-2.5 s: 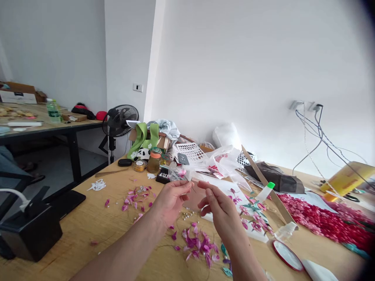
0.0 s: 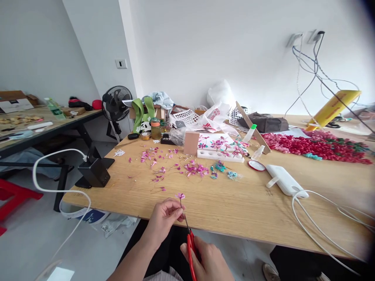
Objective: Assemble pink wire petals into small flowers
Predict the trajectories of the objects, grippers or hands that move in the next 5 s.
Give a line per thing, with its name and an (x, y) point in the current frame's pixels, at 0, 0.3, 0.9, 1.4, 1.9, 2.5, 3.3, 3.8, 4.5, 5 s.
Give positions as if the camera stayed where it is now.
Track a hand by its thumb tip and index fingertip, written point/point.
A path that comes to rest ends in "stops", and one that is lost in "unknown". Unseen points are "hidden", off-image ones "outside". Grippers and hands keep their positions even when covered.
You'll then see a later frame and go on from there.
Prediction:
red-handled scissors: (190, 247) (188, 246) (186, 245) (187, 243) (186, 244) (185, 244) (185, 244) (186, 243) (216, 224) (239, 210)
small pink wire flower: (181, 197) (179, 196) (175, 194) (174, 194) (176, 195) (176, 195) (176, 197) (176, 197) (172, 197) (182, 211)
left hand: (187, 208)/(186, 213) (184, 208)/(183, 210) (182, 205)/(180, 208) (181, 206)/(179, 208) (181, 207)/(180, 210) (182, 207)/(181, 209) (184, 208)/(182, 211) (183, 207)/(180, 208) (178, 206)/(177, 209) (174, 213)/(182, 214)
right hand: (183, 242)/(191, 259) (181, 241)/(189, 260) (179, 237)/(186, 255) (182, 236)/(188, 252) (181, 235)/(186, 252) (181, 235)/(185, 252) (180, 233)/(184, 255) (180, 231)/(184, 256) (213, 226)/(217, 235) (238, 210)/(239, 213)

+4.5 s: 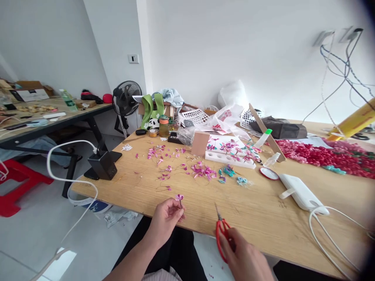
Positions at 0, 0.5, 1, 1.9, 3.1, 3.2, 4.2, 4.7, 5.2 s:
red-handled scissors: (223, 231) (250, 219) (253, 218) stops
small pink wire flower: (179, 198) (186, 214) (186, 216) (184, 179) (176, 148) (176, 148) (169, 143) stops
left hand: (185, 209)/(184, 211) (181, 216)/(189, 218) (181, 216)/(189, 215) (184, 188)/(186, 191) (180, 161)/(182, 161) (179, 161)/(183, 161) (180, 163)/(183, 165) stops
right hand: (220, 233)/(223, 242) (248, 219)/(249, 223) (191, 216)/(190, 221) (203, 187)/(201, 196) (182, 160)/(182, 161) (181, 160)/(182, 162) (181, 145)/(179, 147) (184, 145)/(181, 147) (183, 142)/(181, 144)

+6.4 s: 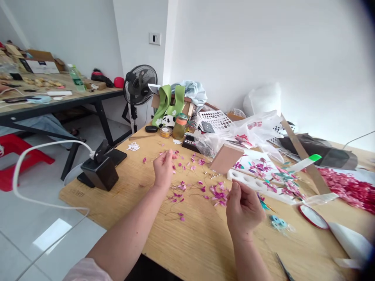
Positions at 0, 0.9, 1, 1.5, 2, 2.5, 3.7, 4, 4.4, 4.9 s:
thin brown thread: (202, 166) (209, 168) (208, 169) (214, 172) (228, 193) (212, 174) (194, 166) (203, 180) hidden hidden
left hand: (171, 150)/(176, 159) (173, 151)/(177, 159) (173, 151)/(176, 159) (184, 160)/(187, 171) (220, 203)/(210, 213) (194, 168)/(196, 181) (194, 165)/(193, 173) (202, 181)/(204, 182) (201, 182)/(203, 185) (211, 184)/(209, 186)
right hand: (234, 186)/(233, 183) (241, 189)/(241, 187) (241, 188)/(241, 187) (243, 186)/(241, 184) (233, 183)/(231, 185) (233, 186)/(231, 185) (212, 197)/(208, 200) (212, 193)/(207, 195) (210, 184)/(209, 186) (212, 179)/(209, 187)

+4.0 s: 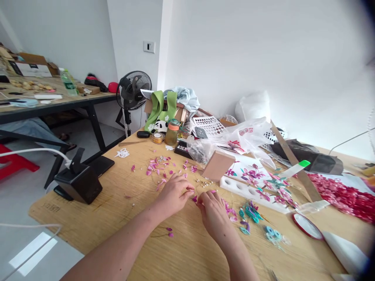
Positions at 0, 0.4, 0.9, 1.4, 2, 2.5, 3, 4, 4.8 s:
pink wire petal: (195, 199) (196, 198) (197, 199) (197, 198) (198, 198) (196, 194) (200, 196) (186, 177) (185, 177)
left hand: (192, 191)/(195, 192) (192, 192)/(194, 195) (200, 195)/(199, 196) (202, 197)/(199, 198) (199, 192)/(199, 198) (202, 202)/(201, 205) (202, 200)/(201, 201) (189, 185)/(190, 183) (186, 184)/(187, 184)
right hand: (204, 203)/(199, 206) (201, 193)/(199, 196) (201, 189)/(199, 197) (205, 191)/(203, 198) (211, 189)/(209, 197) (208, 193)/(207, 198) (204, 192)/(205, 202) (200, 201)/(198, 206) (201, 198)/(194, 200)

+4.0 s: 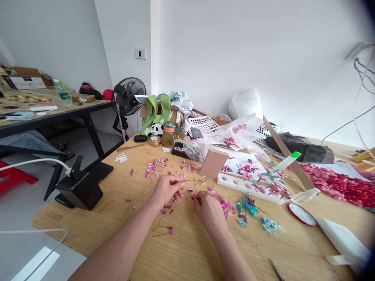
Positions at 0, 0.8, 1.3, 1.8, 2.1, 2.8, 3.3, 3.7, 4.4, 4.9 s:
pink wire petal: (183, 176) (182, 176) (183, 177) (183, 177) (183, 176) (193, 186) (193, 185) (190, 181) (193, 186) (194, 189)
left hand: (186, 183)/(187, 182) (183, 183)/(185, 183) (184, 183)/(185, 183) (185, 182)/(185, 184) (185, 181)/(186, 181) (193, 191)/(195, 192) (193, 189)/(193, 190) (191, 186)/(191, 186) (193, 191)/(195, 191) (195, 195)/(197, 193)
right hand: (198, 199)/(197, 203) (199, 196)/(193, 198) (192, 195)/(192, 199) (197, 188)/(196, 194) (195, 189)/(195, 196) (196, 190)/(196, 197) (198, 188)/(197, 194) (203, 184)/(200, 190) (195, 188)/(196, 195) (199, 186)/(197, 193)

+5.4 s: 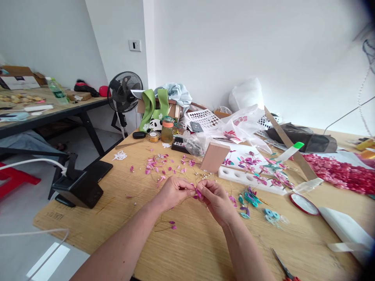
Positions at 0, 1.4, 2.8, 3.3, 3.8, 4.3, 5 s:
pink wire petal: (197, 193) (185, 173) (183, 171) (184, 172) (189, 177) (190, 181) (192, 181)
left hand: (198, 193)/(201, 194) (189, 178)/(188, 178) (187, 175)/(186, 177) (188, 177)/(188, 177) (191, 183)/(192, 181) stops
right hand: (199, 185)/(199, 192) (197, 188)/(195, 192) (199, 187)/(192, 187) (194, 186)/(191, 189) (196, 185)/(198, 191) (193, 186)/(194, 194) (192, 187)/(193, 193)

